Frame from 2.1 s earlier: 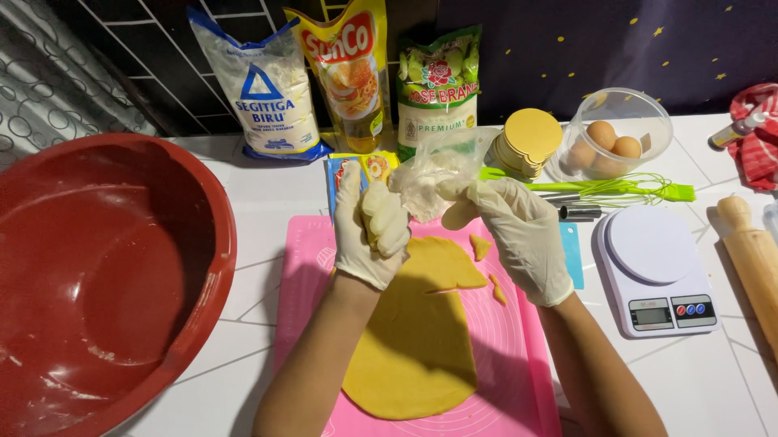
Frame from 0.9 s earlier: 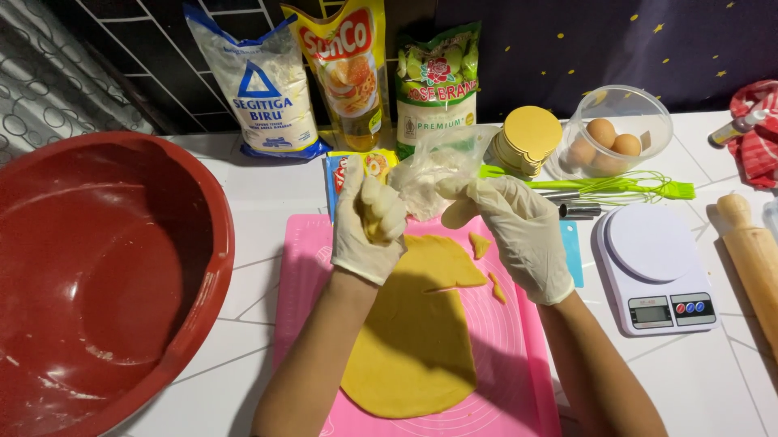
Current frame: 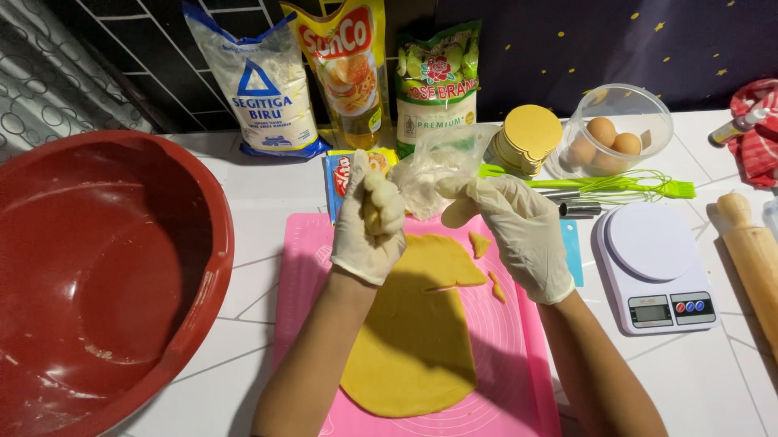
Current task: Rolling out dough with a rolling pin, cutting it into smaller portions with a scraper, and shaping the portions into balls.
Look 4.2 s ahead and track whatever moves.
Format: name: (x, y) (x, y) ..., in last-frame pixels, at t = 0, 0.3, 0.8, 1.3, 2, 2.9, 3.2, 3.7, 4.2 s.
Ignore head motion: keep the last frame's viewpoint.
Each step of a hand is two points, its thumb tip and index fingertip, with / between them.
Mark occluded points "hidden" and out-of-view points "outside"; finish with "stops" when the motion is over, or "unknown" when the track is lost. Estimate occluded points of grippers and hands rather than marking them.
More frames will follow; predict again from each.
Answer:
left hand: (357, 162)/(371, 185) (357, 166)/(371, 198) (360, 161)/(380, 188) (361, 168)/(385, 174) (359, 147)/(376, 166) (364, 157)/(384, 161) (350, 175)/(379, 185) (357, 165)/(369, 187) (356, 162)/(373, 206)

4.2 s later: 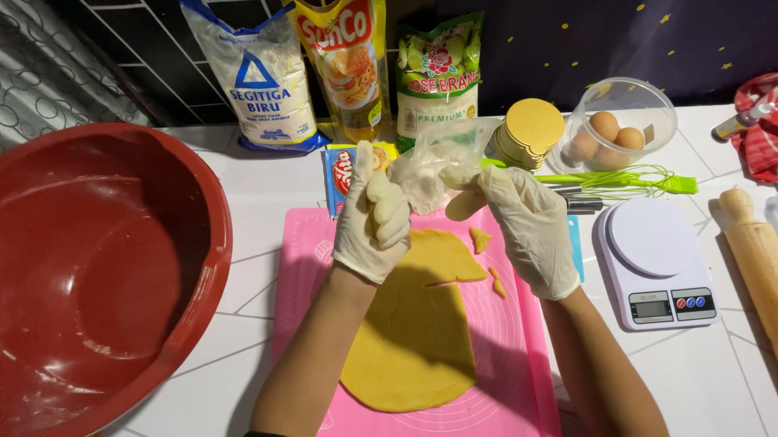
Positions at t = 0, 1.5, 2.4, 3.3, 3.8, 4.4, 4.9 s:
left hand: (354, 154)/(371, 200) (359, 165)/(382, 163) (373, 153)/(393, 152) (387, 148)/(391, 137) (354, 157)/(370, 190) (367, 159)/(382, 151) (349, 157)/(376, 156)
right hand: (460, 164)/(458, 181) (458, 158)/(461, 187) (459, 155)/(464, 193) (496, 162)/(473, 190) (493, 164)/(474, 189) (496, 161)/(478, 189) (485, 159)/(466, 188)

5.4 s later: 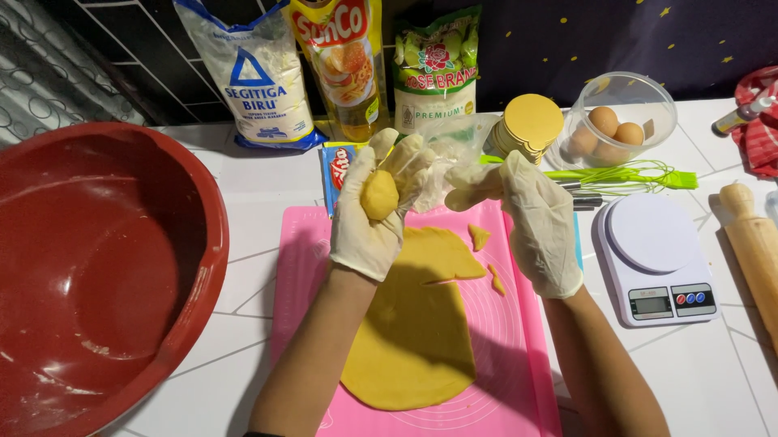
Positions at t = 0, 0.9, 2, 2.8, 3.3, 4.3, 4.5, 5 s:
small piece of yellow dough: (379, 195) (388, 198) (421, 214) (463, 190) (461, 192) (458, 195) (464, 198) (452, 185)
left hand: (370, 149)/(389, 134) (350, 136)/(403, 119) (400, 150)/(445, 149) (450, 188)/(449, 171) (462, 204)/(456, 178) (459, 204)/(453, 184) (459, 206)/(454, 188) (453, 190)/(444, 168)
right hand: (492, 157)/(468, 187) (396, 252)/(395, 178) (440, 231)/(432, 185) (466, 166)/(452, 177) (442, 194)/(449, 168) (443, 187)/(445, 172) (451, 186)/(454, 174) (423, 204)/(437, 159)

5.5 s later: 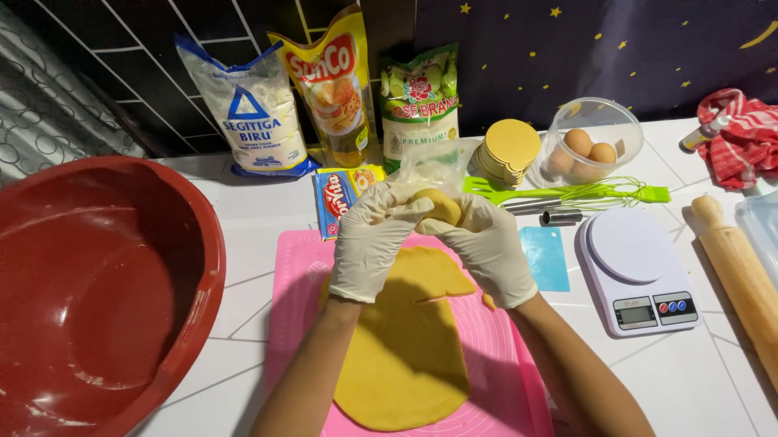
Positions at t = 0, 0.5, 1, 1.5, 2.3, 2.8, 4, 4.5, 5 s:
left hand: (423, 205)/(412, 185) (444, 208)/(432, 189) (446, 212)/(432, 191) (424, 194)/(412, 173) (440, 207)/(429, 184) (437, 219)/(427, 205) (435, 205)/(425, 191) (445, 228)/(439, 216) (444, 232)/(435, 223)
right hand: (411, 225)/(424, 204) (421, 229)/(428, 206) (407, 229)/(416, 204) (411, 218)/(419, 199) (420, 218)/(434, 173) (424, 215)/(429, 200) (435, 219)/(443, 201) (439, 209)/(441, 204) (454, 206)/(457, 198)

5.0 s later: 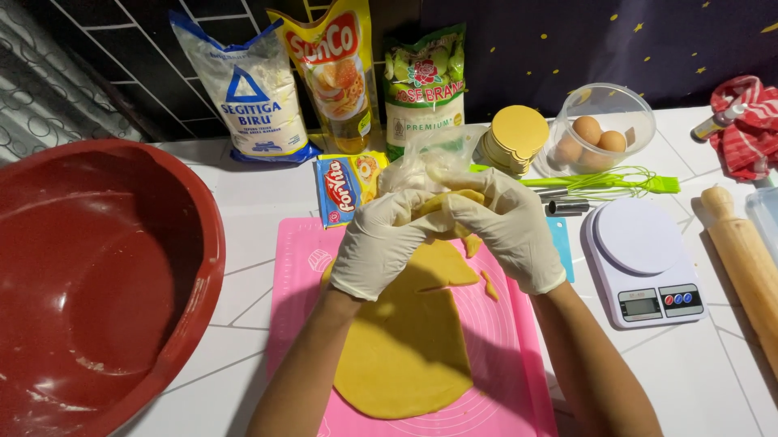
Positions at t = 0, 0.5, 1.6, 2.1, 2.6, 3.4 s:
small piece of yellow dough: (450, 208) (449, 211) (440, 196) (454, 190) (453, 194) (455, 200)
left hand: (449, 221)/(440, 212) (453, 216)/(443, 203) (454, 186)/(440, 176) (442, 208)/(429, 190) (453, 214)/(438, 184) (453, 209)/(440, 207)
right hand: (460, 195)/(463, 186) (426, 218)/(436, 193) (419, 221)/(431, 200) (434, 188)/(442, 173) (441, 203)/(449, 183) (450, 204)/(455, 187)

